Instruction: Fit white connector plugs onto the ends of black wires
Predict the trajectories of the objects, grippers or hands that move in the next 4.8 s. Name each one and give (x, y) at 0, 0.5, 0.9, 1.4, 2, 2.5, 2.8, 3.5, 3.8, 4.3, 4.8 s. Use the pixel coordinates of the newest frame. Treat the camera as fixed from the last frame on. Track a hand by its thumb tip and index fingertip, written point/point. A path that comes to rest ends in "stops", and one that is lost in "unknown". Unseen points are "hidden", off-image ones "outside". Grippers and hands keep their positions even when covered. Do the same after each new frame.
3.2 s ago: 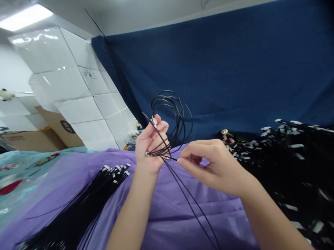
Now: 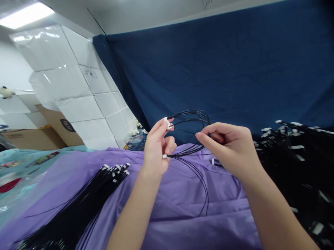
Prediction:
black wire bundle with white connectors: (189, 139) (189, 140) (191, 143) (193, 146) (194, 148) (194, 149) (197, 152) (197, 151) (195, 147) (180, 135) (177, 133)
left hand: (169, 120)/(172, 120) (170, 120)/(173, 122) (175, 122)/(177, 123) (181, 125)/(184, 126) (184, 126)/(186, 129) (186, 128)/(188, 132) (189, 129)/(191, 134) (189, 128)/(192, 134) (184, 126)/(186, 128) (157, 122)/(161, 121) (157, 124)/(162, 121)
right hand: (199, 136)/(202, 141) (201, 138)/(204, 143) (201, 137)/(205, 142) (199, 138)/(199, 139) (197, 138)/(196, 139) (197, 140)/(195, 141) (197, 142)/(194, 144) (196, 141)/(193, 144) (201, 136)/(198, 135) (197, 144)/(196, 145) (186, 157)/(186, 157)

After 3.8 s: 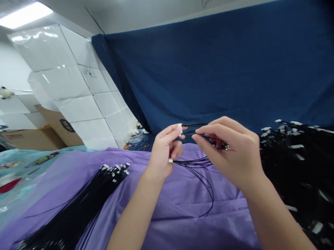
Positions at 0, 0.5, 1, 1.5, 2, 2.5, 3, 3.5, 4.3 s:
black wire bundle with white connectors: (194, 147) (180, 135) (176, 133) (174, 132) (170, 130) (169, 130) (179, 133) (193, 141) (195, 143)
left hand: (183, 126)/(186, 128) (156, 122)/(160, 121) (156, 124)/(161, 121) (154, 124)/(158, 121) (148, 122)/(151, 121) (147, 121)/(148, 120) (158, 121)/(160, 120) (176, 123)/(178, 125) (178, 124)/(181, 123)
right hand: (200, 136)/(198, 135) (197, 144)/(195, 146) (185, 157)/(185, 157) (189, 152)/(188, 154) (197, 144)/(195, 141) (222, 124)/(220, 118) (260, 107)/(255, 96) (228, 125)/(237, 130) (198, 141)/(203, 149)

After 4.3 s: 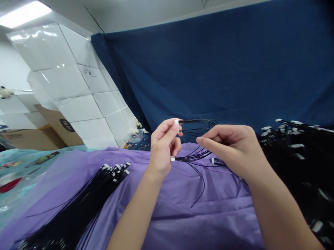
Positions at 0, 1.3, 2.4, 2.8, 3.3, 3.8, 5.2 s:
black wire bundle with white connectors: (195, 142) (196, 151) (192, 142) (187, 135) (172, 129) (169, 128) (189, 137)
left hand: (179, 124)/(182, 122) (185, 127)/(189, 132) (176, 123)/(180, 124) (162, 122)/(167, 121) (153, 122)/(158, 117) (156, 121)/(160, 119) (167, 120)/(170, 121)
right hand: (199, 140)/(203, 148) (195, 139)/(196, 145) (201, 137)/(200, 130) (207, 134)/(215, 137) (194, 162)/(193, 165) (202, 135)/(198, 128) (208, 137)/(204, 137)

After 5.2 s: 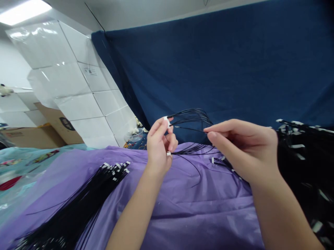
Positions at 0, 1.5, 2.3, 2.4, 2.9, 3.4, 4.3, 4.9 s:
black wire bundle with white connectors: (190, 136) (193, 147) (194, 148) (194, 148) (196, 149) (196, 149) (191, 140) (169, 126)
left hand: (169, 119)/(171, 120) (184, 125)/(186, 128) (186, 125)/(189, 129) (186, 125)/(189, 129) (188, 127)/(192, 131) (189, 127)/(193, 132) (174, 122)/(179, 124) (151, 123)/(155, 121)
right hand: (209, 137)/(206, 136) (195, 141)/(195, 143) (195, 138)/(193, 145) (196, 137)/(193, 145) (194, 138)/(194, 143) (194, 138)/(193, 144) (197, 139)/(194, 134) (203, 140)/(183, 132)

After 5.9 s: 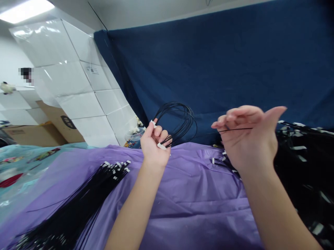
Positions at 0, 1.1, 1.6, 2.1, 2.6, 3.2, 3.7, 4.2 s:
black wire bundle with white connectors: (176, 126) (197, 141) (199, 143) (200, 139) (200, 135) (203, 133) stops
left hand: (154, 122)/(156, 123) (186, 123)/(188, 128) (189, 126)/(190, 129) (184, 128)/(188, 126) (182, 129)/(187, 127) (186, 127)/(189, 128) stops
right hand: (275, 107)/(235, 118) (196, 139)/(205, 158) (198, 136)/(209, 159) (197, 135)/(213, 149) (193, 135)/(198, 156) (190, 138)/(192, 156) (189, 139)/(190, 158) (187, 141)/(188, 158)

